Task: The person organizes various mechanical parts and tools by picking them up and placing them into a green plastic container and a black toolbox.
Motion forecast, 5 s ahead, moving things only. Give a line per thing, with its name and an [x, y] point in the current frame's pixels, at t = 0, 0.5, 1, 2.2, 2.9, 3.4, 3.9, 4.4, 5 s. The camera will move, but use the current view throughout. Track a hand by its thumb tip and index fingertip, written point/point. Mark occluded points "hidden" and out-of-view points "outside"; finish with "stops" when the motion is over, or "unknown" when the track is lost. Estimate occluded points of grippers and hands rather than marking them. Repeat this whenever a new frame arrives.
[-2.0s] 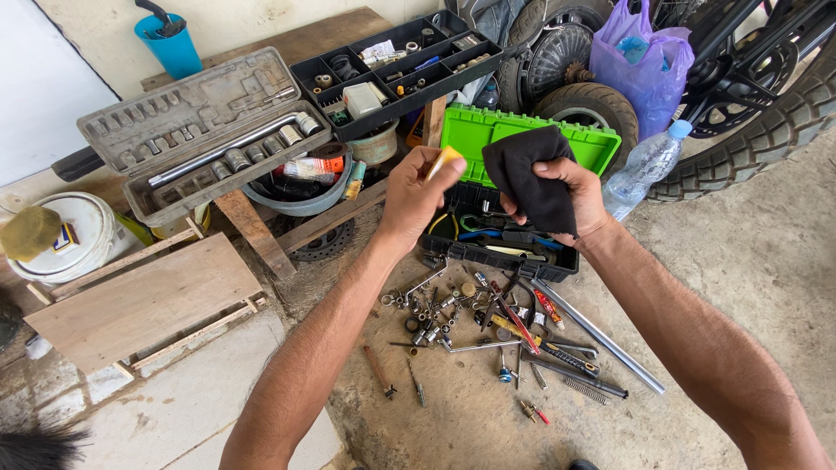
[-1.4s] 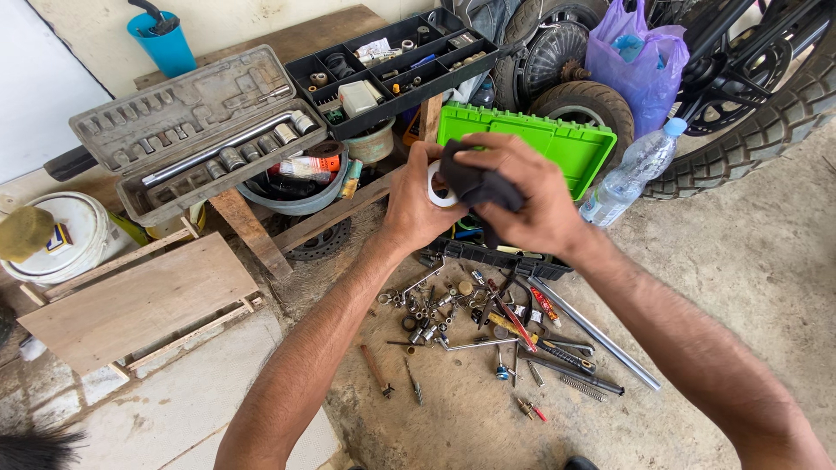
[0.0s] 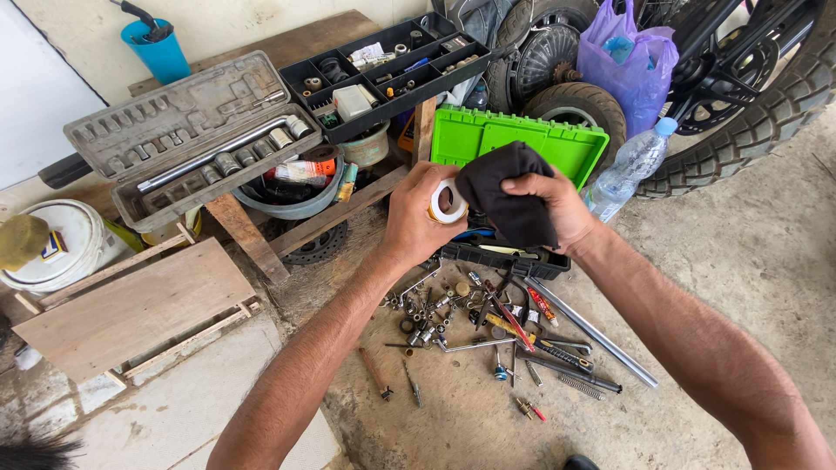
white and yellow tape roll: [448, 201] [442, 192] [464, 205] [492, 240] [495, 252] [504, 223] [544, 205] [615, 191] [666, 184]
black cloth: [507, 191] [465, 213] [518, 183] [551, 225] [544, 319] [555, 324] stops
left hand: [467, 218]/[460, 173] [461, 198]/[445, 170] [474, 217]/[466, 184] [500, 260]/[495, 229] [506, 269]/[497, 240] [529, 247]/[508, 204] [539, 240]/[536, 175] [630, 219]/[622, 158] [680, 219]/[640, 171]
right hand: [512, 187]/[497, 168] [469, 229]/[465, 189] [521, 180]/[511, 162] [551, 235]/[543, 208] [546, 309]/[548, 288] [521, 232]/[511, 228] [565, 210]/[547, 200] [637, 187]/[609, 171] [674, 217]/[652, 165]

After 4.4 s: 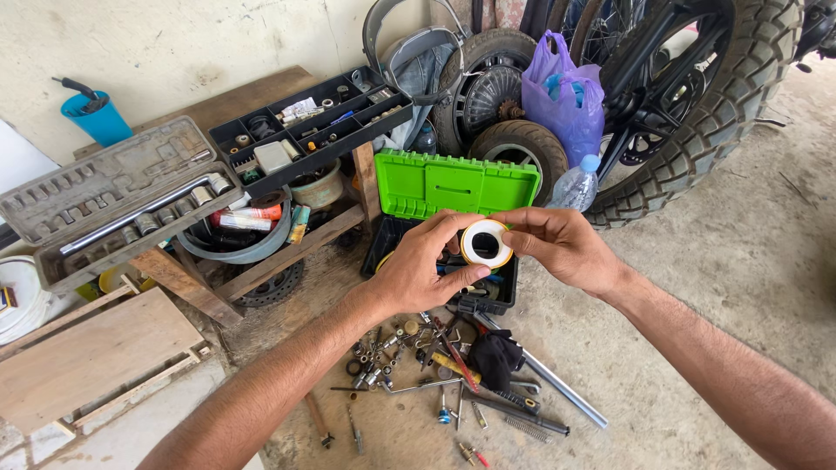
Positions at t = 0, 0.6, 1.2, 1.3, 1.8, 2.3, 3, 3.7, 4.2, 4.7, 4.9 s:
white and yellow tape roll: [486, 244] [546, 231] [459, 212] [436, 210] [362, 149] [329, 92] [349, 125] stops
left hand: [489, 275]/[485, 215] [536, 274]/[507, 226] [465, 256]/[447, 220] [445, 255]/[430, 221] [374, 210]/[369, 158] [344, 169]/[325, 121] [348, 189]/[336, 144] [345, 179]/[334, 134] [379, 150]/[370, 124] [426, 190]/[420, 178] [422, 210]/[425, 198]
right hand: [512, 239]/[493, 221] [543, 268]/[523, 218] [474, 247]/[467, 207] [456, 249]/[448, 206] [393, 194]/[389, 157] [356, 138]/[359, 106] [367, 158]/[374, 136] [376, 151]/[387, 128] [410, 160]/[416, 137] [464, 215]/[464, 196] [475, 231]/[473, 214]

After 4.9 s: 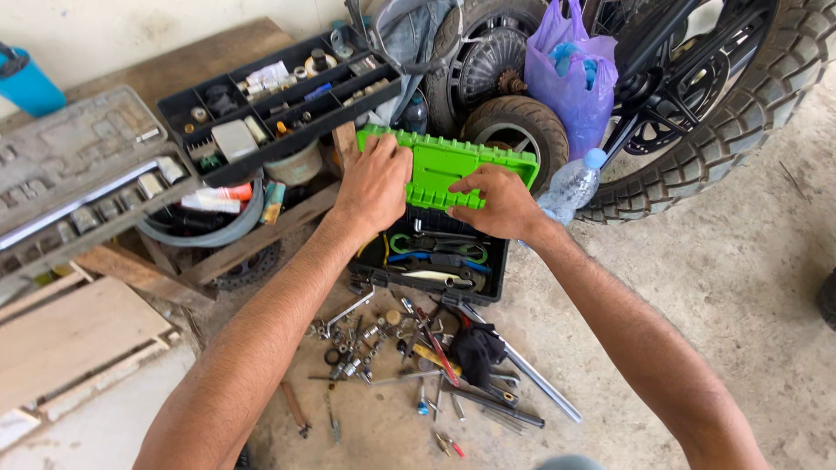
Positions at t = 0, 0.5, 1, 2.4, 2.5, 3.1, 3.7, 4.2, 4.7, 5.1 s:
small round translucent jar: [393, 317] [393, 317] [393, 317] [375, 276] [373, 272] [353, 265] [334, 259] [337, 236] [341, 240] [324, 247]
yellow jar lid: hidden hidden hidden [378, 274] [378, 269] [362, 261] [343, 254] [330, 228] [317, 236] [318, 234]
left hand: [396, 186]/[400, 173] [388, 219]/[387, 192] [351, 278]/[346, 269] [354, 273]/[351, 243] [358, 276]/[353, 239] [362, 284]/[349, 247] [348, 276]/[332, 239] [321, 242]/[343, 222] [296, 243]/[328, 221] [304, 245]/[327, 219]
right hand: [455, 213]/[455, 193] [434, 249]/[434, 227] [402, 302]/[404, 281] [381, 282]/[377, 262] [385, 270]/[377, 255] [385, 246]/[376, 249] [369, 251]/[355, 241] [359, 241]/[349, 219] [371, 231]/[347, 222] [346, 261]/[336, 229]

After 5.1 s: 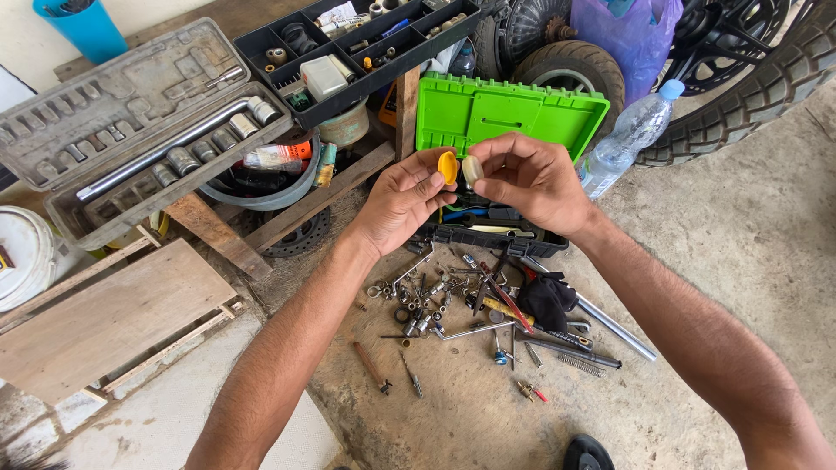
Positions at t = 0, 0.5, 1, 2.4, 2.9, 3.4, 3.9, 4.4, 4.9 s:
black cloth: [547, 300] [547, 300] [547, 300] [547, 300] [537, 288] [524, 178] [490, 195] [502, 179] [474, 208]
small round translucent jar: [472, 170] [461, 174] [453, 175] [476, 241] [464, 237] [467, 200] [461, 206] [440, 198] [439, 210]
yellow jar lid: [447, 167] [454, 173] [447, 174] [473, 239] [462, 234] [463, 198] [453, 196] [440, 193] [437, 208]
left hand: [437, 176]/[452, 153] [448, 187]/[455, 165] [445, 191]/[451, 171] [484, 244]/[482, 241] [474, 240]/[470, 232] [468, 207]/[470, 193] [470, 218]/[464, 204] [445, 204]/[438, 189] [449, 220]/[433, 207]
right hand: [482, 189]/[472, 157] [467, 194]/[459, 160] [462, 195]/[453, 165] [531, 306]/[531, 267] [521, 294]/[524, 274] [495, 193]/[521, 163] [466, 185]/[460, 166] [495, 159]/[490, 153] [451, 218]/[446, 178]

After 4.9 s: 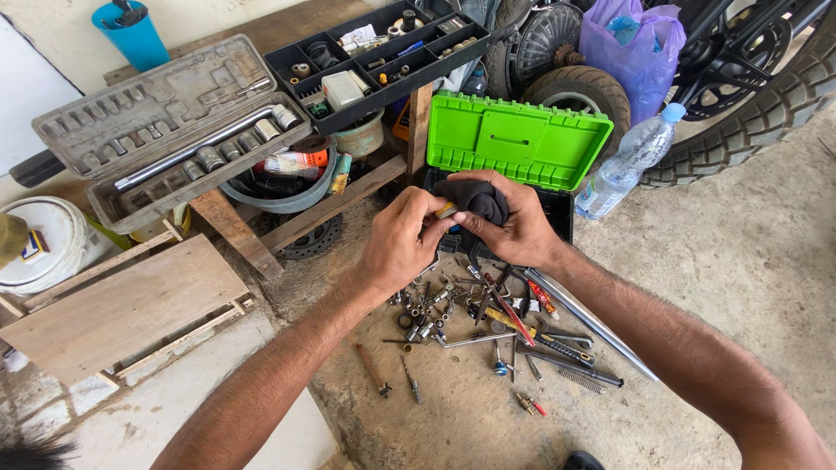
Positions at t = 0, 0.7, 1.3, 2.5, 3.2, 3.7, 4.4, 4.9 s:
black cloth: [473, 204] [510, 189] [460, 210] [496, 164] [523, 281] [544, 318] [572, 312] [572, 312]
small round translucent jar: [445, 211] [437, 200] hidden [469, 187] [486, 243] [496, 253] [569, 216] [612, 204]
yellow jar lid: [444, 209] [437, 198] [436, 197] [469, 186] [486, 242] [496, 252] [570, 215] [612, 204]
left hand: [454, 221]/[440, 208] [438, 206]/[436, 192] [445, 206]/[435, 198] [474, 199]/[473, 180] [486, 254]/[488, 233] [499, 264]/[498, 242] [579, 236]/[560, 207] [631, 225]/[605, 190]
right hand: [456, 218]/[452, 181] [507, 184]/[495, 168] [438, 214]/[436, 177] [489, 149]/[483, 142] [522, 267]/[531, 254] [528, 305]/[535, 301] [584, 228]/[568, 212] [626, 213]/[609, 193]

